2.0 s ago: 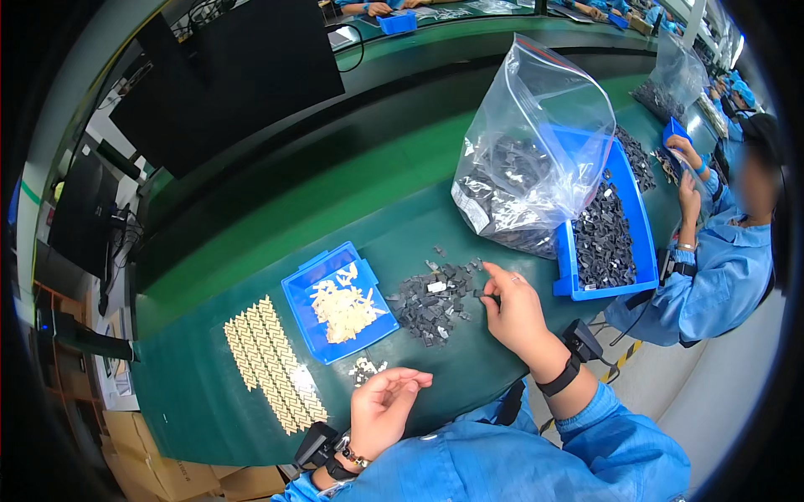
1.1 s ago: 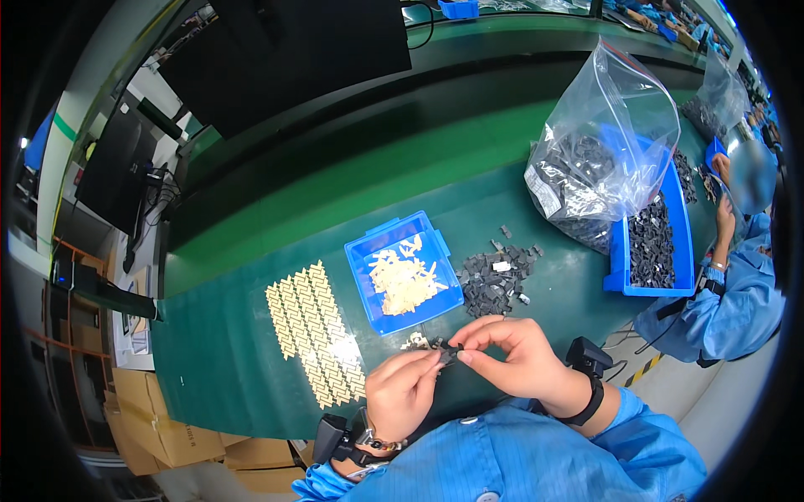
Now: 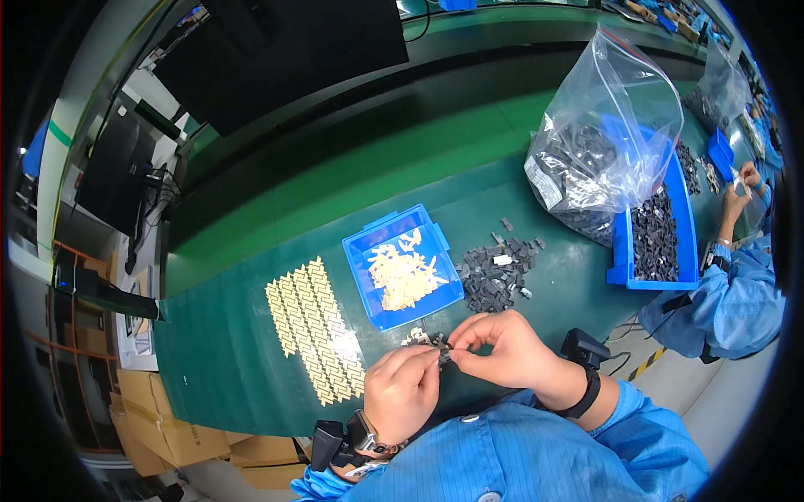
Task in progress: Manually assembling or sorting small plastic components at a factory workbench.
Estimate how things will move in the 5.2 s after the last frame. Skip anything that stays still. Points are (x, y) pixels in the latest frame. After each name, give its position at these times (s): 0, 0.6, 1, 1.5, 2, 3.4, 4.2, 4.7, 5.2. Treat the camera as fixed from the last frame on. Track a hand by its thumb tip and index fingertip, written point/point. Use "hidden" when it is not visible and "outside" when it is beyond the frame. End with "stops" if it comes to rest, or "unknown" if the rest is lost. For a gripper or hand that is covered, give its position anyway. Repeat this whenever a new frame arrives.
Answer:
small dark gray plastic part: (445, 355) (452, 360) (442, 356) (461, 364) hidden hidden hidden hidden hidden
left hand: (431, 359)/(435, 352) (441, 363)/(443, 356) (428, 355)/(432, 348) (446, 359)/(450, 352) (456, 366)/(456, 348) (416, 348)/(417, 343) (393, 328)/(387, 315) (395, 326)/(398, 320) (393, 321)/(394, 318)
right hand: (452, 359)/(454, 353) (463, 358)/(462, 355) (453, 358)/(451, 341) (464, 377)/(459, 357) (613, 287)/(612, 285) (453, 350)/(446, 338) (412, 334)/(406, 326) (413, 326)/(400, 319) (419, 321)/(412, 316)

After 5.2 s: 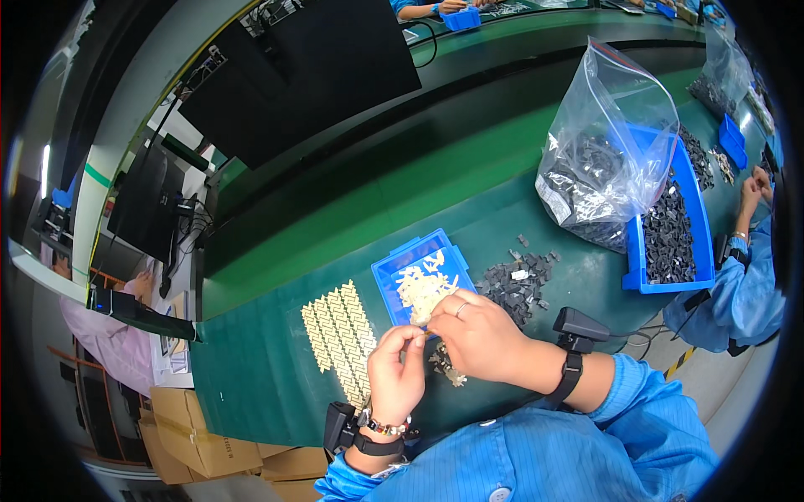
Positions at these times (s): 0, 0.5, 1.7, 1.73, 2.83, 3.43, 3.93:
small gold adhesive film piece: (423, 329) (422, 325) (441, 321) (443, 319) (478, 353) hidden hidden
left hand: (419, 337)/(421, 334) (412, 332)/(412, 327) (409, 323)/(408, 319) (408, 322)/(407, 318) (469, 362)/(475, 354) (484, 376)/(484, 359) (486, 374)/(485, 359)
right hand: (442, 336)/(436, 332) (434, 329)/(426, 323) (452, 326)/(446, 322) (455, 324)/(449, 321) (489, 358)/(488, 350) (520, 356)/(524, 353) (533, 322)/(539, 295)

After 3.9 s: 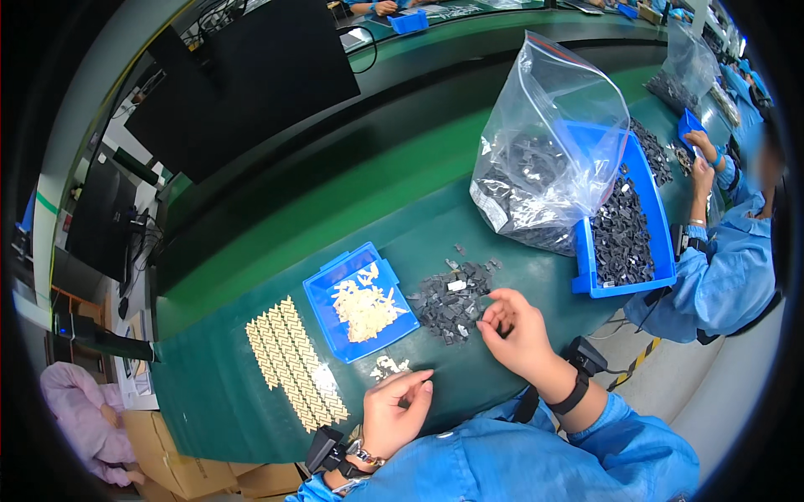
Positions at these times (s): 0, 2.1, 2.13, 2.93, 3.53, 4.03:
small dark gray plastic part: hidden (415, 381) (415, 381) (421, 383) (435, 404) hidden
left hand: (431, 386)/(429, 371) (407, 391)/(407, 378) (407, 391)/(408, 378) (416, 391)/(417, 379) (426, 406)/(409, 367) (431, 407)/(429, 380)
right hand: (479, 331)/(483, 303) (423, 385)/(423, 383) (421, 384)/(422, 383) (424, 385)/(429, 381) (437, 413)/(427, 396) (595, 274)/(593, 270)

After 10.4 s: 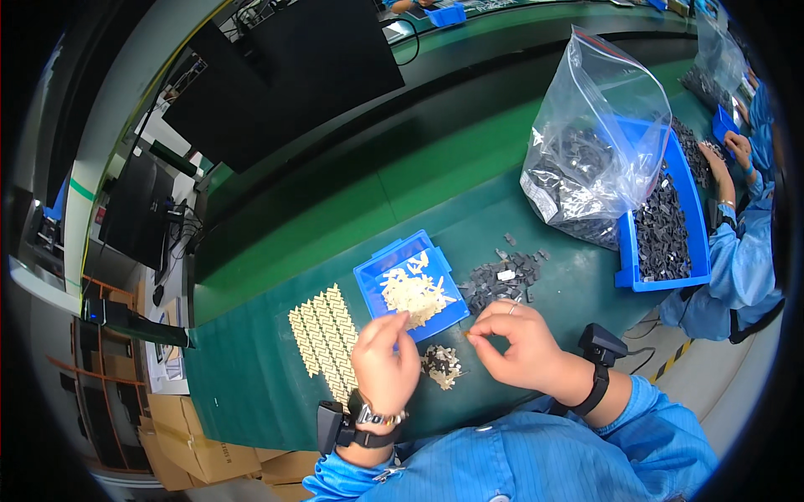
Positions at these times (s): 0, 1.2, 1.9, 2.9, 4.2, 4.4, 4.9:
small dark gray plastic part: hidden hidden hidden (456, 368) (461, 372) (461, 381) (462, 386)
left hand: (403, 327)/(408, 315) (473, 382)/(476, 362) (466, 381)/(469, 364) (439, 374)/(445, 365) (446, 377)/(452, 367) (451, 381)/(457, 372) (452, 381)/(454, 374)
right hand: (472, 340)/(473, 336) (539, 284)/(542, 260) (541, 290)/(555, 245) (467, 374)/(469, 373) (465, 375)/(470, 373) (473, 378)/(483, 375) (469, 395)/(459, 380)

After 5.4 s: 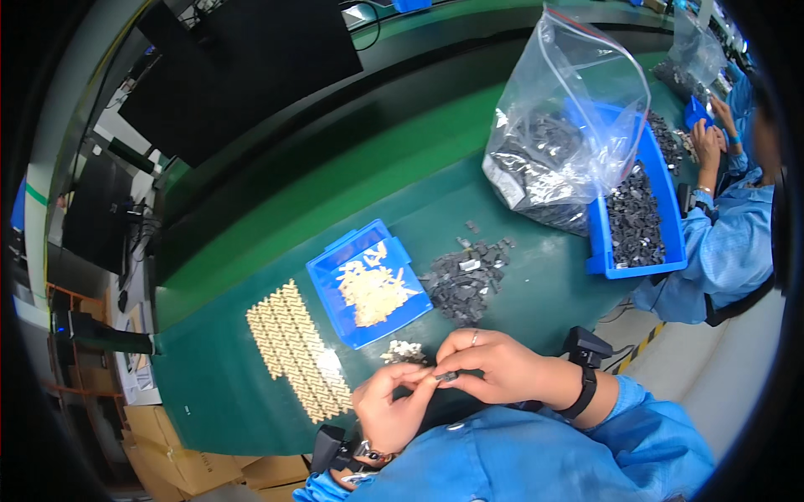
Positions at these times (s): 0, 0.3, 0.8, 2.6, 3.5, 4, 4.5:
small dark gray plastic part: (447, 376) (605, 260) hidden hidden hidden hidden hidden
left hand: (433, 375)/(417, 369) (386, 379)/(369, 380) (381, 382)/(375, 384) (392, 381)/(390, 379) (391, 376)/(392, 366) (415, 385)/(418, 369) (404, 370)/(404, 363)
right hand: (445, 389)/(431, 376) (591, 264)/(594, 243) (450, 361)/(443, 348) (426, 363)/(427, 362) (432, 355)/(423, 348) (427, 357)/(427, 349) (424, 368)/(412, 360)

